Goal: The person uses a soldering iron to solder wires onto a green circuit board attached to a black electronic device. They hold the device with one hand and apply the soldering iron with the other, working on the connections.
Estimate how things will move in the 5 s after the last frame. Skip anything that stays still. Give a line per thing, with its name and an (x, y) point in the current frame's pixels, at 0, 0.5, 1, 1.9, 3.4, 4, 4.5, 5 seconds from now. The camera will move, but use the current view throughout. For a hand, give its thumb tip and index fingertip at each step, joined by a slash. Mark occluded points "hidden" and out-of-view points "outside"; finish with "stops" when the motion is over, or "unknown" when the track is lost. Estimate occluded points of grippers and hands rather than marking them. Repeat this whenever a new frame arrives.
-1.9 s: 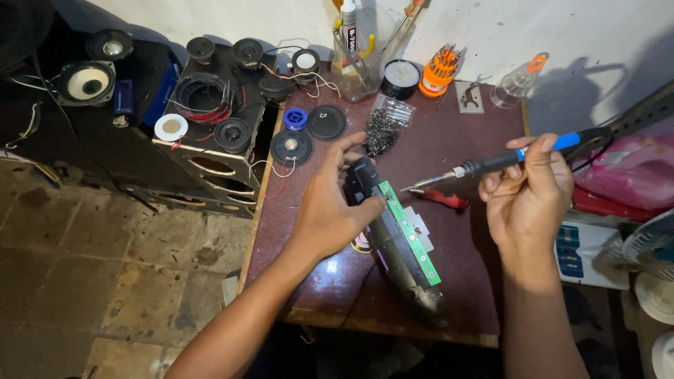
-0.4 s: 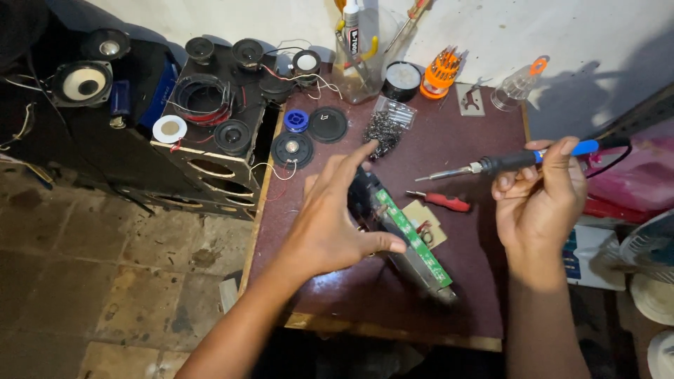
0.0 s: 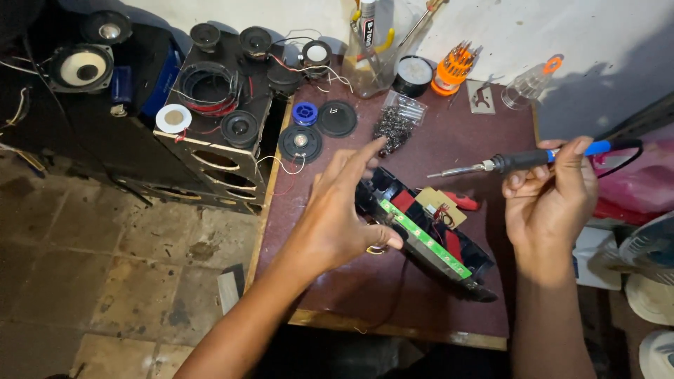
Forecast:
black device with green circuit board: (425, 234) (423, 234) (424, 233) (425, 233) (404, 237) (399, 236) (396, 234) (387, 235)
left hand: (403, 251)/(380, 139) (402, 248)/(379, 138) (356, 194)/(365, 144) (357, 183)/(376, 157) (386, 147)/(402, 134) (389, 145)/(399, 134) (386, 141)/(392, 128) (379, 144)/(389, 133)
right hand: (583, 142)/(547, 151) (587, 142)/(550, 151) (592, 142)/(552, 150) (591, 143)/(554, 151) (593, 145)/(553, 154) stops

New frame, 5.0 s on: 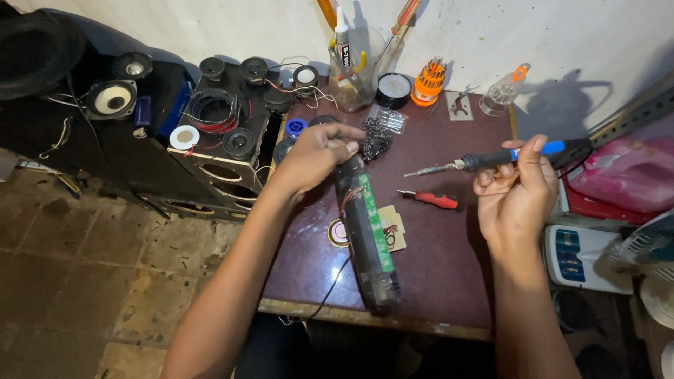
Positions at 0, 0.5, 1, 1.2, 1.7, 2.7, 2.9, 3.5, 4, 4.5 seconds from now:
blue and black soldering iron: (493, 159) (495, 160) (498, 158) (498, 158) (504, 154) (495, 224) (493, 226) (459, 236) (472, 230) (527, 177)
black device with green circuit board: (368, 232) (363, 232) (377, 234) (377, 233) (385, 234) (401, 225) (398, 224) (387, 228) (385, 224) (395, 230)
small round gold-rimmed speaker: (340, 233) (340, 233) (340, 233) (340, 233) (340, 233) (340, 233) (350, 238) (354, 230) stops
left hand: (355, 149)/(365, 140) (351, 148)/(359, 140) (348, 151)/(346, 135) (345, 153)/(343, 137) (352, 149)/(349, 140) (345, 248)/(326, 207) (363, 245)/(350, 217) (368, 248)/(337, 178) (355, 245)/(326, 174) (380, 187)/(384, 175)
right hand: (541, 138)/(510, 151) (543, 139)/(512, 151) (547, 139)/(514, 149) (546, 139)/(514, 149) (555, 152)/(526, 148) (457, 236)/(485, 221) (453, 239)/(480, 224) (409, 254)/(442, 234) (419, 256)/(453, 237) (486, 193)/(511, 174)

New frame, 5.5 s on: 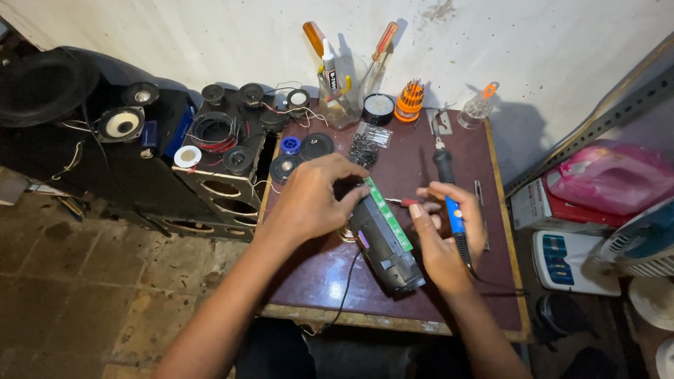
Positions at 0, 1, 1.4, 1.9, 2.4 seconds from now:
blue and black soldering iron: (447, 181) (447, 158) (434, 161) (430, 162) (427, 162)
left hand: (362, 192)/(367, 175) (354, 195)/(361, 161) (352, 194)/(357, 156) stops
right hand: (417, 203)/(434, 186) (489, 130)/(454, 143) (467, 132)/(439, 149) stops

